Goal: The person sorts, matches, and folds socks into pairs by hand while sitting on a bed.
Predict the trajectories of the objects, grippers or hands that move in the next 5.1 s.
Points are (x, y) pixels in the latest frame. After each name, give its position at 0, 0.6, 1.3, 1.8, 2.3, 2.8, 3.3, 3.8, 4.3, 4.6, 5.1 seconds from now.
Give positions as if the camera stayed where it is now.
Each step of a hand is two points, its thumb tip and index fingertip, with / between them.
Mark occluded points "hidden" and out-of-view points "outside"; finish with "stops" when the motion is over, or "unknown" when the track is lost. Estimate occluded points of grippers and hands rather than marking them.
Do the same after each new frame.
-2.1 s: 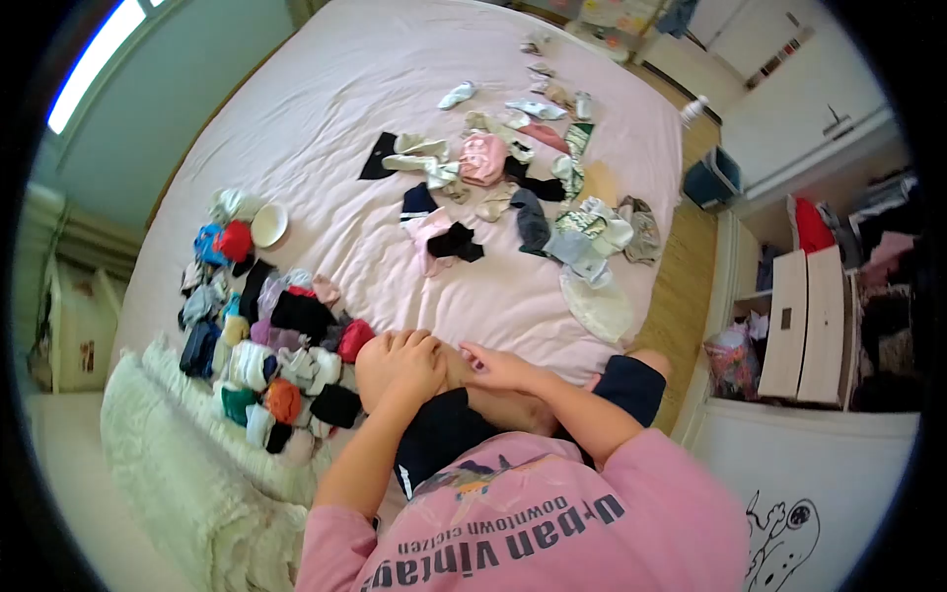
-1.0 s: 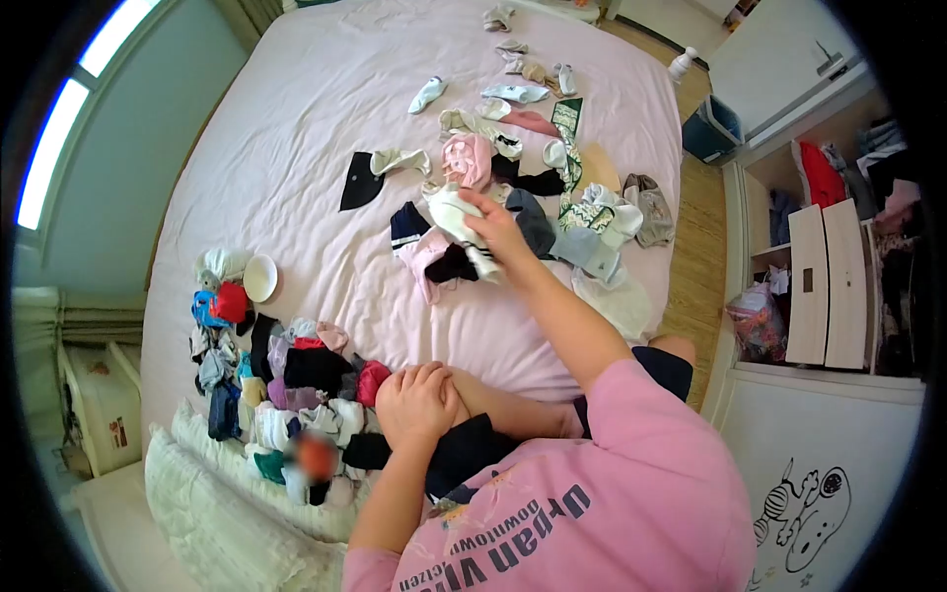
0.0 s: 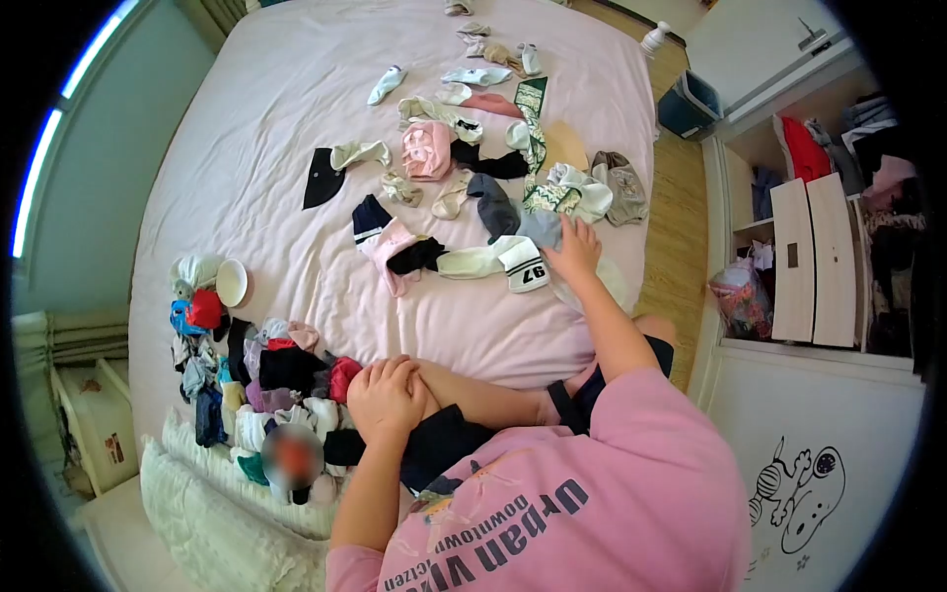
light blue-gray sock: (543, 229) (551, 250) (551, 250) (511, 268) (553, 249) (544, 243) (539, 226) stops
white ankle sock with dark logo: (590, 198) (591, 222) (615, 194) (598, 199) stops
sheer white fabric piece: (604, 281) (604, 281) (604, 281) (550, 272) (527, 307) stops
salmon pink sock: (493, 104) (493, 104) (493, 104) (493, 104) (493, 104) (493, 104) (493, 104) (486, 102) (501, 129) (503, 136) (507, 148)
pink baby hat: (426, 149) (426, 149) (426, 149) (426, 149) (426, 149) (426, 149) (426, 149) (426, 149) (426, 149) (426, 149) (404, 203)
left hand: (414, 375)/(411, 368) (415, 378)/(414, 370) (416, 381)/(413, 374) (414, 381)/(412, 374) (412, 383)/(409, 375) (414, 386)/(408, 377) (453, 311)/(454, 335) (452, 299)/(444, 333) stops
right hand: (554, 242)/(563, 228) (594, 227)/(587, 225) (638, 189)/(645, 176) (501, 288)/(513, 277) (555, 253)/(554, 237) (551, 267)/(561, 250) (537, 302)/(538, 289) (500, 110)/(503, 106) (491, 115)/(488, 111) (465, 152)/(461, 130) (416, 189)/(423, 170)

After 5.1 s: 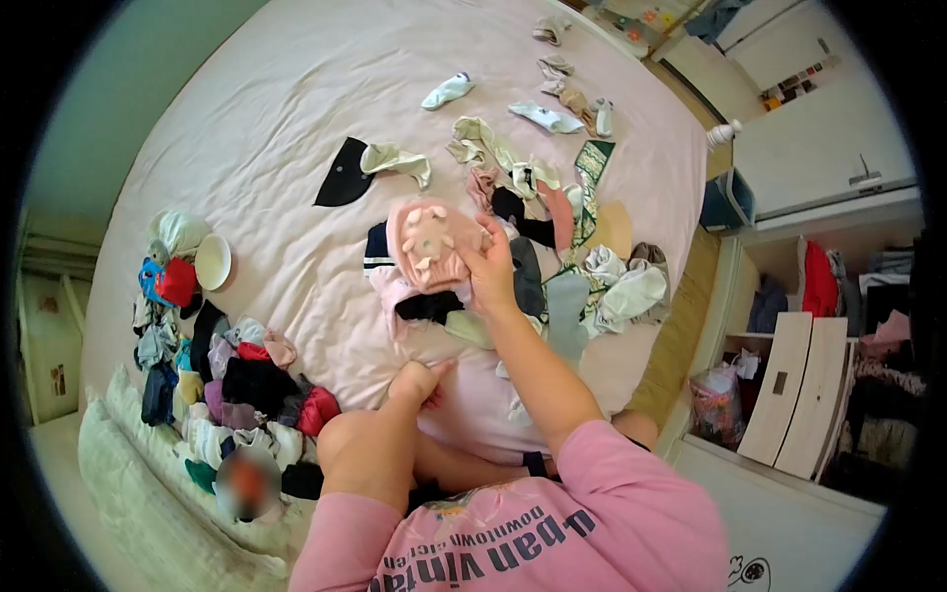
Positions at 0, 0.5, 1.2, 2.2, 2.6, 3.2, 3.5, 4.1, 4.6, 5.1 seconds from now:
white ankle sock with dark logo: (630, 295) (630, 295) (630, 295) (630, 295) (630, 295) (622, 296) (599, 321) (613, 292) stops
pink baby hat: (435, 244) (530, 314) (670, 245) (639, 227) stops
gray-beige cap: (651, 266) (651, 266) (651, 266) (711, 267) (659, 228) stops
black sock: (522, 219) (522, 219) (522, 219) (522, 219) (522, 219) (522, 219) (522, 219) (512, 208) (567, 239) (572, 238)
right hand: (459, 242)/(472, 218) (566, 311)/(567, 279) (695, 242)/(686, 235) (745, 260)/(735, 255) (687, 240)/(700, 241) (600, 278)/(618, 260) (605, 324)/(614, 309) (507, 221)/(516, 207) (577, 230)/(567, 225) (521, 240)/(515, 226)

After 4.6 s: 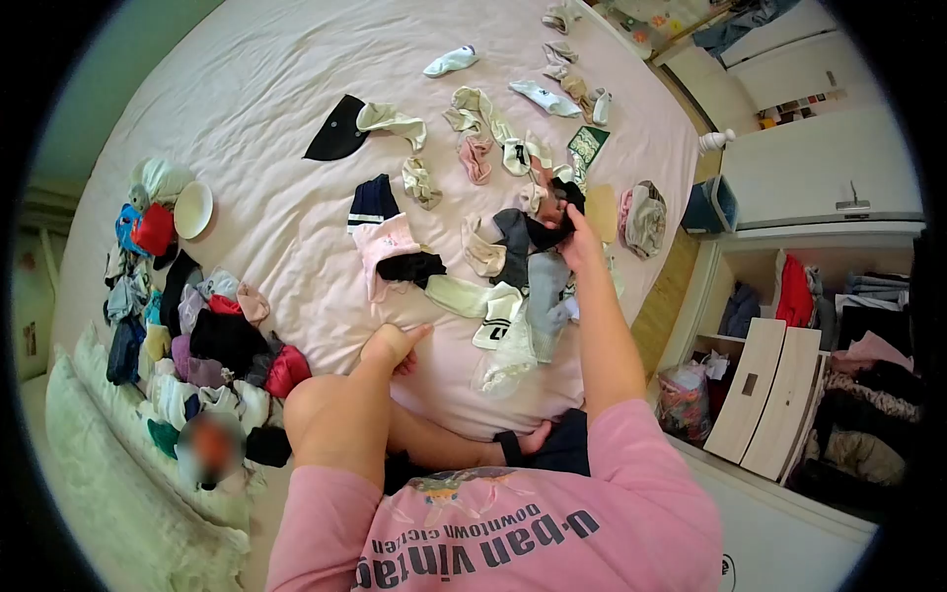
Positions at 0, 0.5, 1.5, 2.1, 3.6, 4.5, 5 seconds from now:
beige no-show sock: (482, 249) (482, 249) (523, 364) (494, 472) (481, 444) (486, 447) (492, 440)
left hand: (431, 327)/(412, 361) (429, 326)/(411, 361) (471, 369)/(458, 353) (457, 462)/(476, 463) (465, 442)/(463, 436) (459, 436)/(468, 422) (458, 429)/(454, 414)
right hand: (567, 207)/(557, 201) (511, 210)/(507, 195) (563, 362)/(545, 361) (526, 495)/(532, 480) (521, 436)/(513, 435) (520, 451)/(518, 444) (529, 441)/(537, 427)

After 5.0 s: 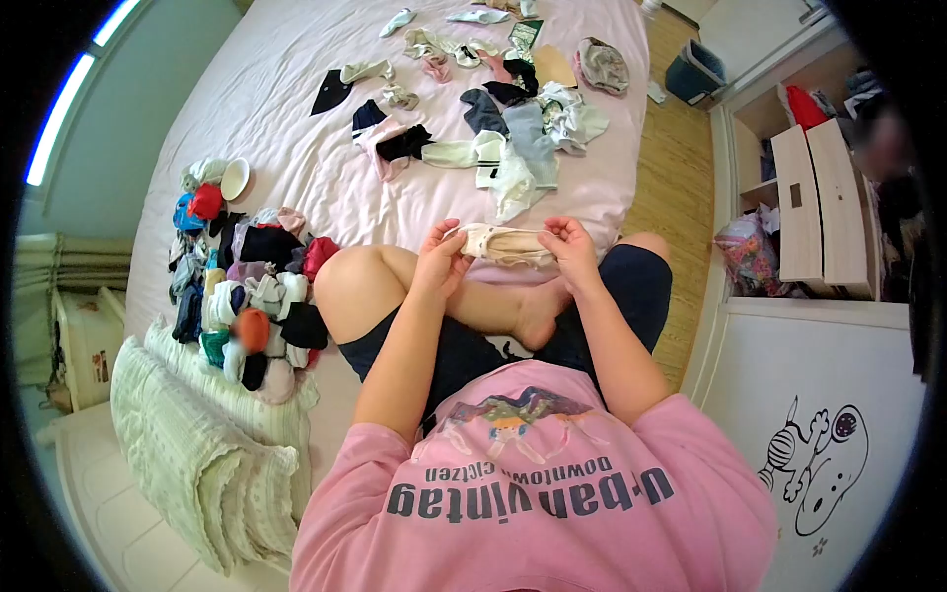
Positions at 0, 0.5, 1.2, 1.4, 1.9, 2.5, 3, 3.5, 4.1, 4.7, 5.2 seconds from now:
beige no-show sock: (505, 246) (524, 254) (489, 235) (503, 227) (528, 285) (504, 287) (528, 267) (547, 233) (557, 238) (527, 258) (497, 264)
left hand: (462, 233)/(456, 222) (488, 251)/(471, 240) (463, 213)/(471, 206) (497, 234)/(499, 218) (526, 271)/(537, 262) (471, 239)/(499, 239) (495, 253)/(518, 243) (503, 275)/(502, 253) (506, 275)/(511, 260) (518, 260)/(525, 245) (494, 256)/(487, 231)
right hand: (540, 235)/(546, 221) (554, 236)/(559, 225) (503, 235)/(497, 232) (517, 226)/(512, 220) (548, 208)/(534, 185) (517, 263)/(517, 249) (546, 223)/(538, 212) (597, 189)/(588, 186) (593, 194)/(567, 182) (537, 236)/(542, 224) (516, 273)/(517, 252)

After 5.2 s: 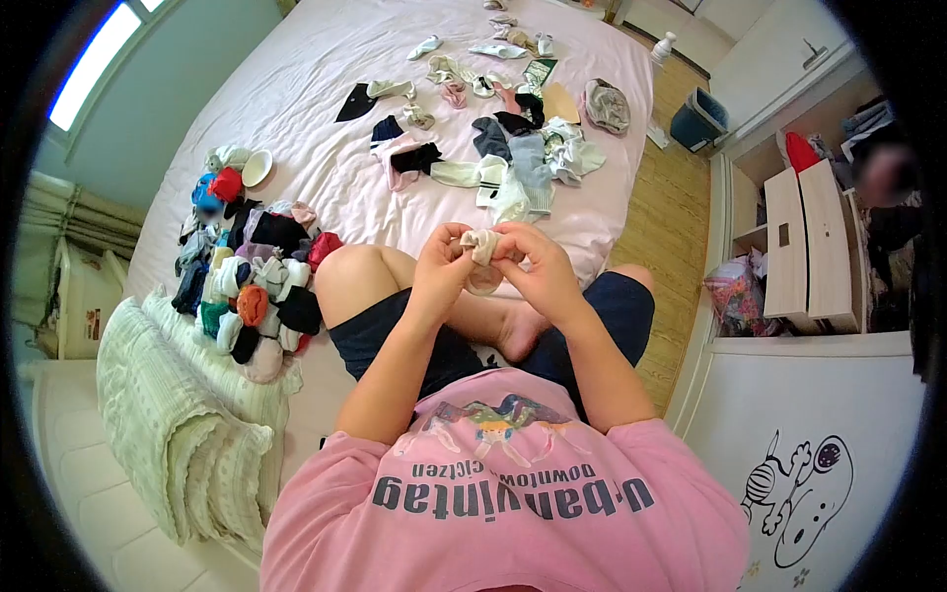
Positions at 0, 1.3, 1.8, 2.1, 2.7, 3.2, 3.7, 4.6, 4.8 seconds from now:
beige no-show sock: (482, 258) (497, 249) (487, 250) (498, 258) (471, 252) (472, 248) (399, 244) (226, 297) (227, 289)
left hand: (481, 251)/(477, 229) (475, 243)/(484, 234) (468, 244)/(466, 232) (485, 251)/(480, 240) (449, 243)/(468, 235) (457, 257)/(449, 232) (393, 260)/(384, 238) (230, 308)/(215, 310) (234, 305)/(213, 301)
right hand: (498, 266)/(500, 247) (496, 263)/(498, 231) (492, 272)/(489, 230) (491, 268)/(504, 253) (483, 255)/(486, 242) (470, 257)/(459, 222) (405, 253)/(399, 227) (447, 268)/(441, 260) (447, 264)/(443, 256)

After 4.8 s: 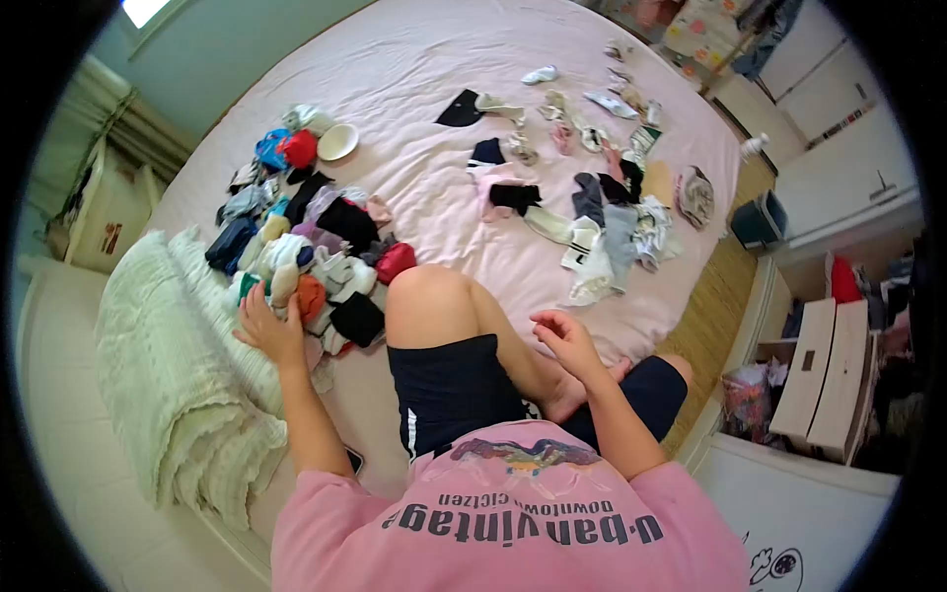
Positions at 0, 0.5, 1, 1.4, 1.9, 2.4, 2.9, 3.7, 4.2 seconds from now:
pink no-show sock: (562, 139) (562, 139) (562, 139) (562, 139) (560, 135) (551, 178) (586, 240) (569, 266) (517, 173)
left hand: (290, 297)/(266, 286) (318, 278)/(291, 262) (571, 249)/(578, 232) (534, 242)/(529, 228) (526, 234)/(520, 225) (515, 182)/(544, 192) (539, 217)/(543, 220) (538, 249)/(539, 249) (507, 190)/(513, 189)
right hand: (537, 329)/(533, 319) (556, 326)/(553, 317) (578, 328)/(578, 317) (584, 239)/(585, 227) (563, 163)/(563, 157) (593, 176)/(595, 168) (624, 253)/(634, 249) (597, 274)/(603, 263) (583, 238)/(593, 217)

